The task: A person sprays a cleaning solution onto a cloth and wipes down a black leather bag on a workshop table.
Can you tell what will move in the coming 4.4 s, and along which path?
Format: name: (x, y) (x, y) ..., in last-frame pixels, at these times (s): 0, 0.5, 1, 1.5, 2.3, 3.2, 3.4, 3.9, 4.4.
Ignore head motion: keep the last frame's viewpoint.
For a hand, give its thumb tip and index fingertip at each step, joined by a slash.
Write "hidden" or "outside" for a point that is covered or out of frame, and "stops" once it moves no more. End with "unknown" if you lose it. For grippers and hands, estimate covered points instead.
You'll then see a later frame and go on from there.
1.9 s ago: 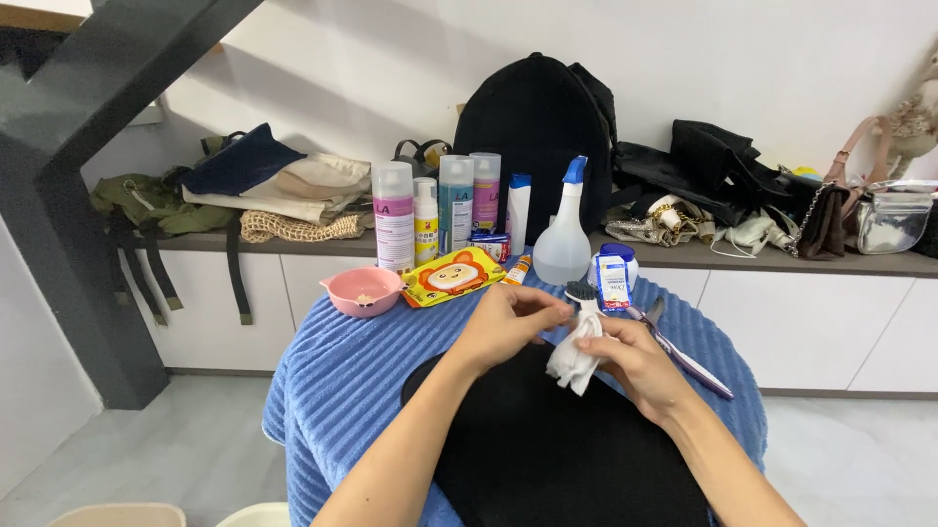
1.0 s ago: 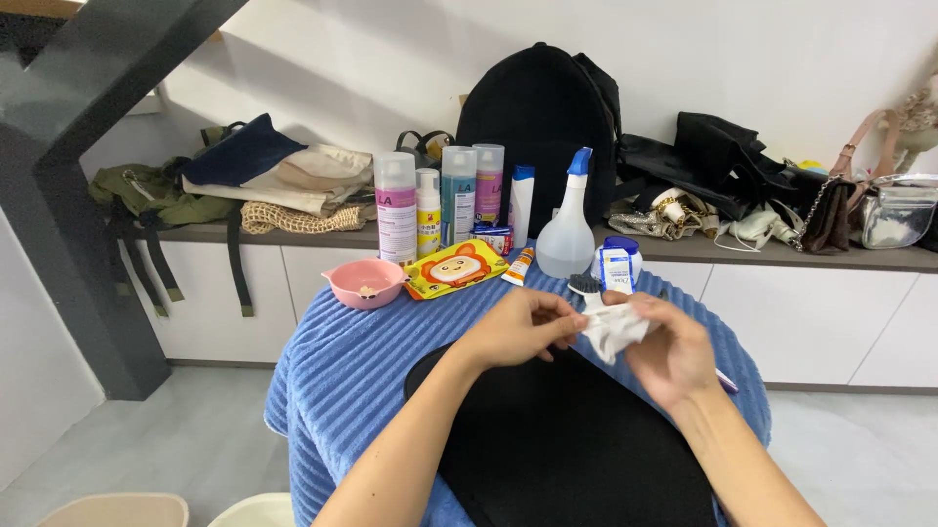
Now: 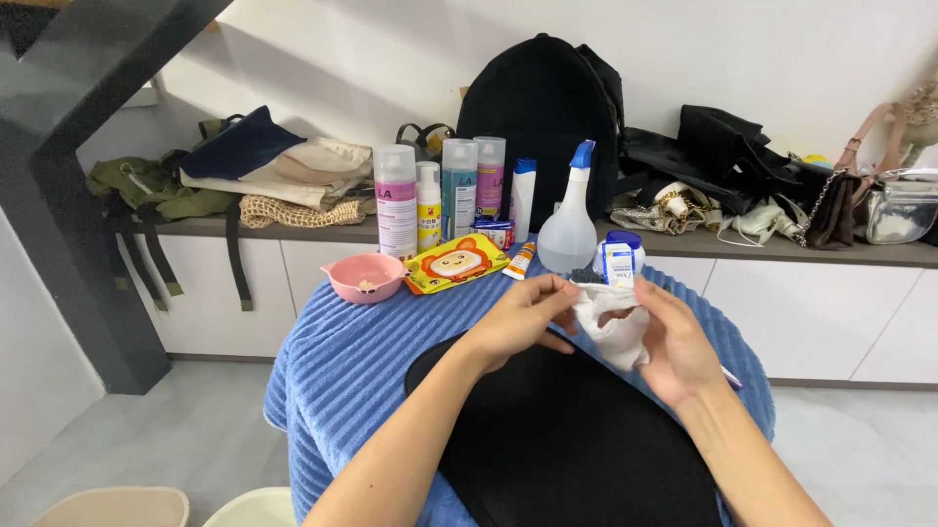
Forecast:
white cleaning wipe: (611, 322) (556, 315) (604, 333) (607, 329) (528, 300) (506, 286) (508, 282) (518, 273) (533, 281)
translucent spray bottle with blue trigger: (569, 221) (569, 221) (569, 221) (569, 221) (569, 221) (562, 219) (575, 201) (713, 307) (714, 348)
left hand: (574, 288)/(580, 300) (555, 271)/(555, 280) (583, 292)/(583, 297) (561, 293)/(566, 300) (514, 228)/(525, 253) (468, 226)/(487, 240) (482, 225)/(495, 238) (476, 231)/(498, 237) (492, 234)/(531, 236)
right hand: (633, 280)/(619, 294) (561, 337)/(563, 321) (646, 286)/(641, 296) (679, 269)/(646, 285) (579, 266)/(594, 253) (554, 161)/(570, 155) (578, 134)/(592, 132) (593, 229)/(606, 247) (591, 272)/(634, 311)

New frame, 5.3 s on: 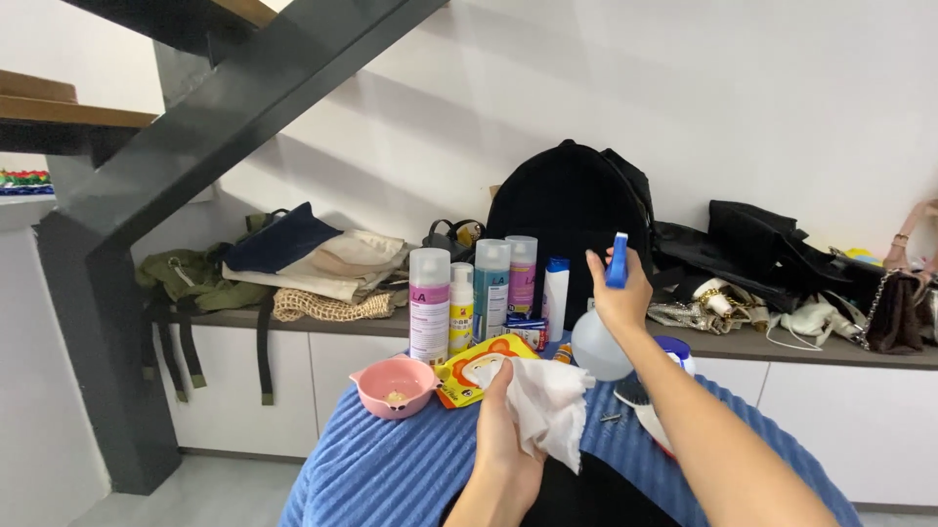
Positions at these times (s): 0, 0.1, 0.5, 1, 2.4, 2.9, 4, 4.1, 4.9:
white cleaning wipe: (548, 407) (547, 406) (553, 408) (620, 450) (617, 479) (626, 465) (632, 447) stops
left hand: (508, 362)/(532, 366) (507, 362)/(530, 366) (515, 359)/(536, 363) (587, 389)/(604, 397) (604, 427)/(611, 415) (635, 484)/(616, 433) (618, 448)/(626, 433) (623, 460)/(629, 438) (619, 450)/(616, 436)
right hand: (593, 252)/(606, 255) (591, 258)/(608, 258) (595, 290)/(638, 261) (641, 410)/(614, 407) (633, 452)/(633, 439) (650, 432)/(630, 404) (639, 430)/(618, 394) (639, 433)/(621, 389) (639, 448)/(636, 372)

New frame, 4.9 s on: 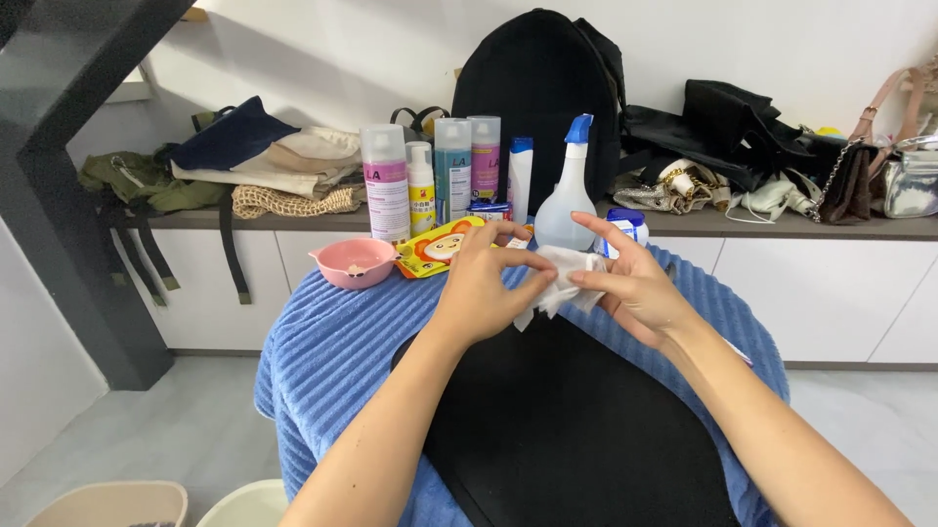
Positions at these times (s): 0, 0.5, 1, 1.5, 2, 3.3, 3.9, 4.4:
white cleaning wipe: (564, 283) (557, 287) (564, 288) (564, 293) (569, 289) (564, 308) (575, 330) (588, 316)
right hand: (572, 281)/(577, 218) (575, 278)/(576, 221) (569, 292)/(611, 205) (567, 296)/(621, 204) (573, 290)/(624, 203) (584, 256)/(576, 217) (566, 287)/(567, 307) (580, 276)/(582, 294)

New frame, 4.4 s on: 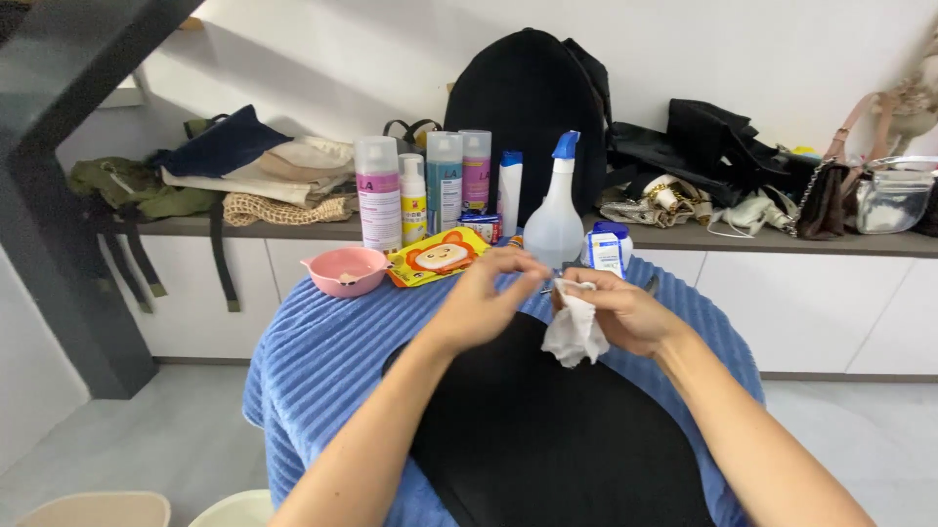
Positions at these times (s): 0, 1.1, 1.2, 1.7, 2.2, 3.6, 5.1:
white cleaning wipe: (573, 325) (580, 335) (580, 336) (580, 342) (581, 347) (583, 354) (576, 340)
left hand: (535, 275)/(541, 274) (533, 272)/(533, 272) (544, 284)/(546, 280) (538, 284)/(536, 289) (548, 293)/(545, 309) (546, 317)/(549, 308) (19, 511)/outside
right hand: (565, 287)/(567, 304) (562, 296)/(566, 314) (562, 298)/(566, 316) (558, 307)/(565, 324) (559, 311)/(561, 326) (556, 325)/(561, 339) (569, 306)/(556, 313)

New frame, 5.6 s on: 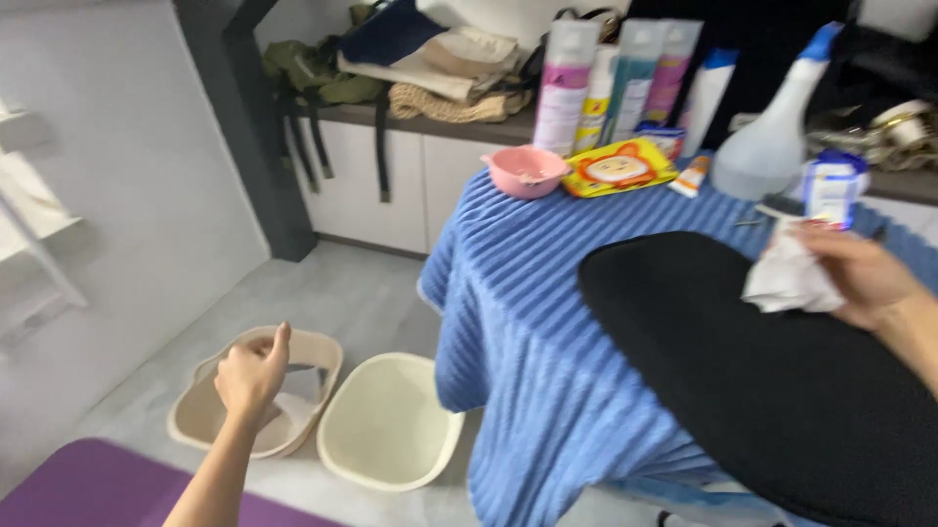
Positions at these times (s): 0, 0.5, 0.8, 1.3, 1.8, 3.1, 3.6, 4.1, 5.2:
white cleaning wipe: (788, 275) (759, 250) (785, 243) (771, 215) (805, 235) (773, 249) (760, 303) (755, 304) (718, 257)
left hand: (286, 329)/(287, 348) (726, 220)/(720, 184) (790, 230)/(746, 219) (717, 137)/(701, 146) (769, 204)/(756, 182) (788, 245)/(789, 218) (693, 216)/(695, 195) (666, 258)/(700, 225) (649, 251)/(667, 220)
right hand: (799, 240)/(783, 243) (784, 244)/(761, 219) (799, 206)/(781, 215) (847, 181)/(809, 185) (838, 217)/(813, 195) (835, 206)/(769, 212) (778, 345)/(740, 312) (743, 369)/(718, 292) (679, 299)/(691, 254)

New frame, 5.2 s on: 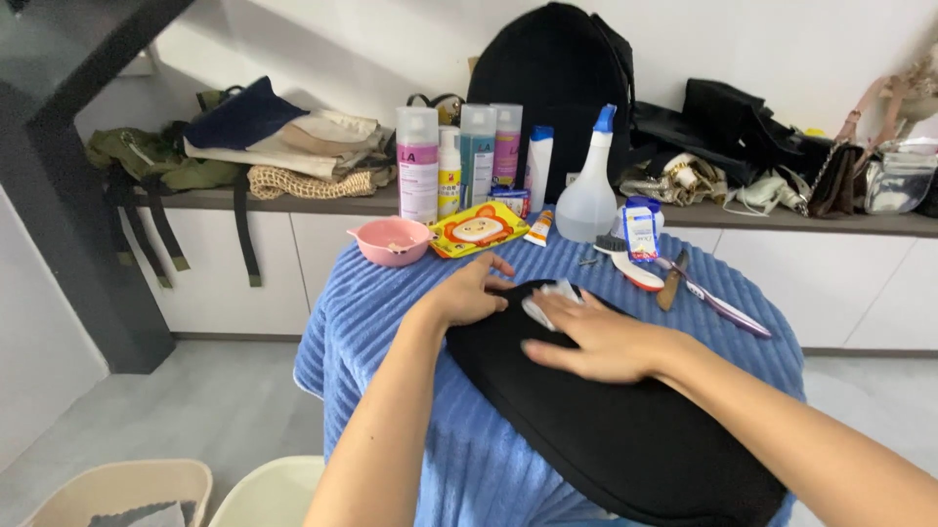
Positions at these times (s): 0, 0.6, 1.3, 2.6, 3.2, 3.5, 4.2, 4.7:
white cleaning wipe: (551, 303) (576, 327) (630, 344) (614, 324) (592, 297) (613, 350) (585, 322) (592, 350)
left hand: (501, 304)/(512, 273) (501, 304)/(519, 281) (505, 305)/(521, 284) (508, 304)/(523, 289) (507, 303)/(525, 287) (502, 303)/(523, 289) (506, 302)/(501, 292) (504, 301)/(499, 299)
right hand: (524, 348)/(534, 303) (574, 390)/(552, 334) (625, 382)/(605, 361) (597, 359)/(580, 326) (553, 353)/(555, 305) (601, 398)/(577, 343) (567, 372)/(556, 320) (584, 401)/(558, 341)

